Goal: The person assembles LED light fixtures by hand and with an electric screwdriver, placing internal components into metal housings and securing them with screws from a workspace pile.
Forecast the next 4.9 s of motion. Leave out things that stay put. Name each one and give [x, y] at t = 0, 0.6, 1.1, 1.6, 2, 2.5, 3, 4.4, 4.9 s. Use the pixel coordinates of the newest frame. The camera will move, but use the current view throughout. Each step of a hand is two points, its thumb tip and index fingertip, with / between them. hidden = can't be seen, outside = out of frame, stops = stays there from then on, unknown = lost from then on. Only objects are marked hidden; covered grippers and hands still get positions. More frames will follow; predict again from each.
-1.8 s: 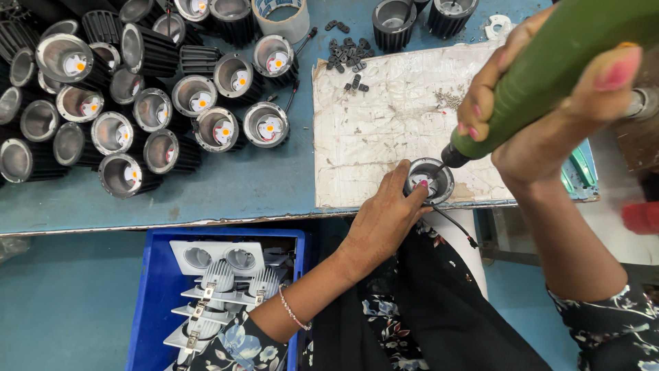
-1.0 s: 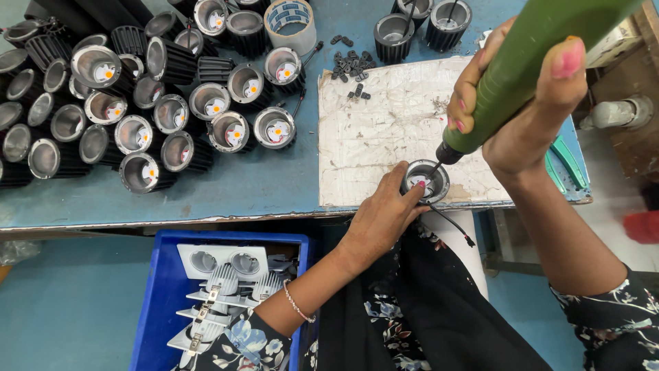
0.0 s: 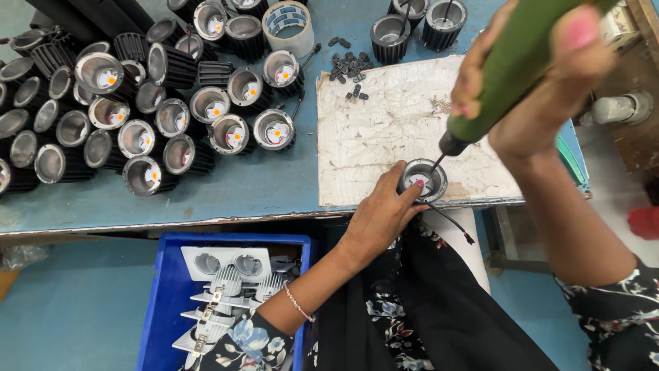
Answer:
green electric screwdriver: [510, 67] [601, 65] [631, 100] [624, 100] [626, 100] [620, 91] [606, 96] [620, 93] [647, 109]
small silver screw: hidden hidden hidden hidden hidden [362, 125] [438, 188] [451, 191] [481, 195]
left hand: [425, 209]/[420, 181] [432, 208]/[424, 176] [366, 149]/[360, 135] [357, 140]/[353, 138] [362, 142]/[359, 137] [364, 124]/[359, 121] [428, 188]/[413, 174] [447, 198]/[434, 172] [423, 200]/[423, 137]
right hand: [588, 60]/[489, 66] outside/[586, 58] outside/[623, 61] outside/[619, 64] outside/[621, 65] outside/[617, 65] outside/[613, 76] outside/[628, 73] outside

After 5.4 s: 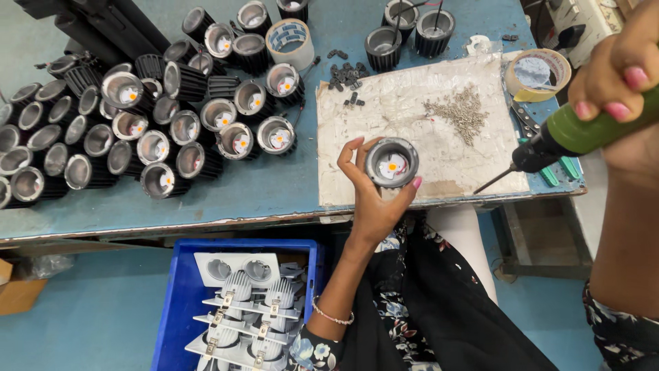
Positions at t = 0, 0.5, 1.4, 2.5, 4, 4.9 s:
green electric screwdriver: [602, 115] [584, 115] [517, 99] [511, 125] [497, 114] [502, 92]
black finned LED housing with wire: [392, 164] [416, 184] stops
small silver screw: [476, 192] [461, 186] hidden hidden hidden hidden
left hand: [421, 182]/[366, 144] [437, 202]/[404, 163] [423, 207]/[413, 182] [418, 207]/[414, 179] [422, 209]/[415, 178] [428, 206]/[408, 174]
right hand: [639, 60]/[650, 99] [645, 57]/[630, 90] [587, 130]/[516, 85] [568, 108]/[513, 106] [556, 121]/[490, 105] [576, 116]/[496, 83]

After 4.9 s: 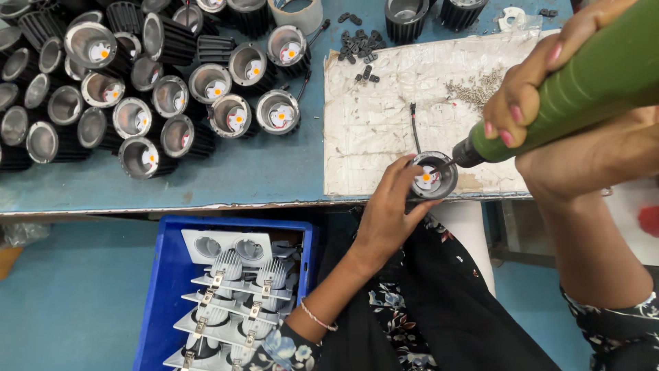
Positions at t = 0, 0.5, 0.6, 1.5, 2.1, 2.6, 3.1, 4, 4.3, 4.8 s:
green electric screwdriver: [568, 91] [565, 80] [566, 78] [541, 67] [604, 75] [630, 79] outside hidden hidden [583, 40]
left hand: [437, 202]/[419, 167] [445, 201]/[425, 151] [445, 201]/[426, 151] [447, 202]/[425, 152] [447, 203]/[430, 154] [436, 210]/[433, 157] [437, 210]/[432, 157] [437, 206]/[433, 156] [436, 203]/[428, 153] [438, 204]/[428, 151]
right hand: outside/[552, 76] [655, 122]/[516, 73] [656, 129]/[514, 72] [576, 113]/[475, 88] outside/[568, 62] outside/[596, 57] [616, 139]/outside [422, 188]/[436, 163] [441, 185]/[431, 160] [433, 192]/[435, 154]

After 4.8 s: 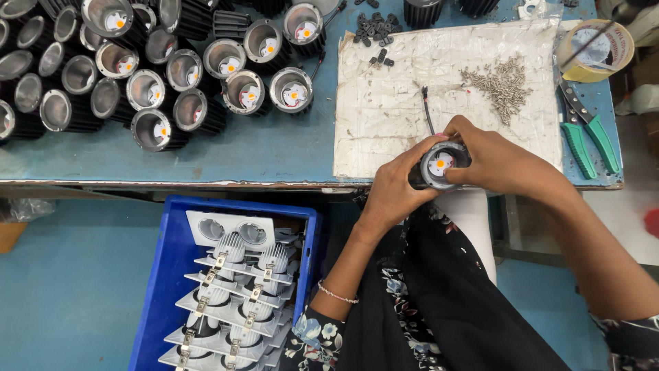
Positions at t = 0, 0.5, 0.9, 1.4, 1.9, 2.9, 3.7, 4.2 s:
black finned LED housing with wire: [443, 165] [441, 166] [444, 165] [449, 170] [450, 172] [452, 169] [476, 193] [486, 206]
left hand: [448, 189]/[441, 135] [447, 187]/[439, 135] [443, 190]/[439, 137] [442, 193]/[448, 139] [443, 194]/[450, 140] [444, 193]/[446, 137] [511, 215]/[447, 181] [525, 235]/[458, 186]
right hand: [443, 177]/[448, 140] [444, 178]/[449, 141] [448, 177]/[450, 141] [456, 169]/[450, 150] [458, 171]/[447, 149] [463, 168]/[449, 146] [498, 167]/[482, 156] [517, 195]/[517, 196]

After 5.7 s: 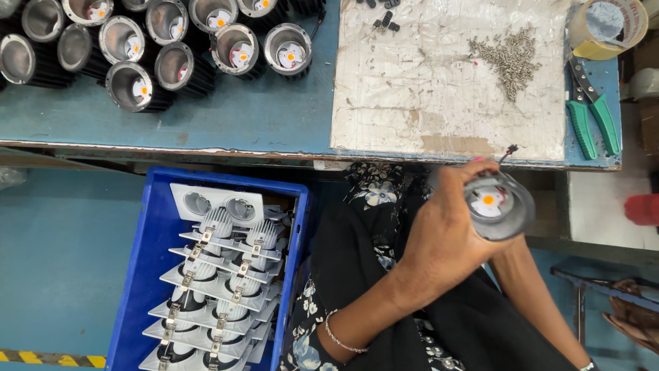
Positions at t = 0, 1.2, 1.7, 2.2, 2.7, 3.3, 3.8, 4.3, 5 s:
black finned LED housing with wire: [494, 205] [482, 205] [477, 203] [469, 192] [471, 203] [489, 207] [472, 210] [464, 215] [460, 202]
left hand: [522, 226]/[474, 172] [508, 227]/[466, 172] [508, 226]/[459, 176] [501, 217]/[455, 171] [509, 230]/[456, 188] [497, 213]/[503, 172] [492, 208]/[501, 181] [482, 218]/[493, 192] [452, 204]/[473, 171]
right hand: [493, 173]/[481, 168] [495, 180]/[485, 175] [488, 177]/[479, 174] [502, 184]/[508, 179] [498, 195]/[499, 186] [500, 192]/[483, 182] [493, 192]/[471, 173] [481, 190]/[470, 180] [471, 190]/[458, 182]

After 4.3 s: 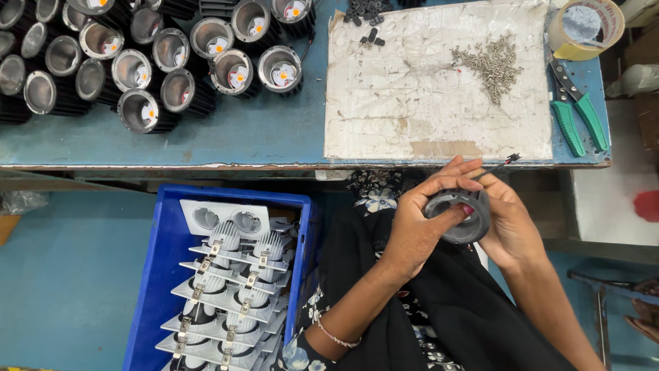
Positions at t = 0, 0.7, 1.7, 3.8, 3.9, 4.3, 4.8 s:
green electric screwdriver: hidden hidden hidden hidden outside [654, 8] [642, 7]
black finned LED housing with wire: [458, 214] [455, 203] [459, 198] [451, 125] stops
left hand: [471, 216]/[479, 190] [444, 205]/[462, 172] [456, 206]/[454, 160] [448, 154]/[447, 120] [448, 155]/[448, 121] [446, 158]/[447, 125] [451, 156]/[443, 129]

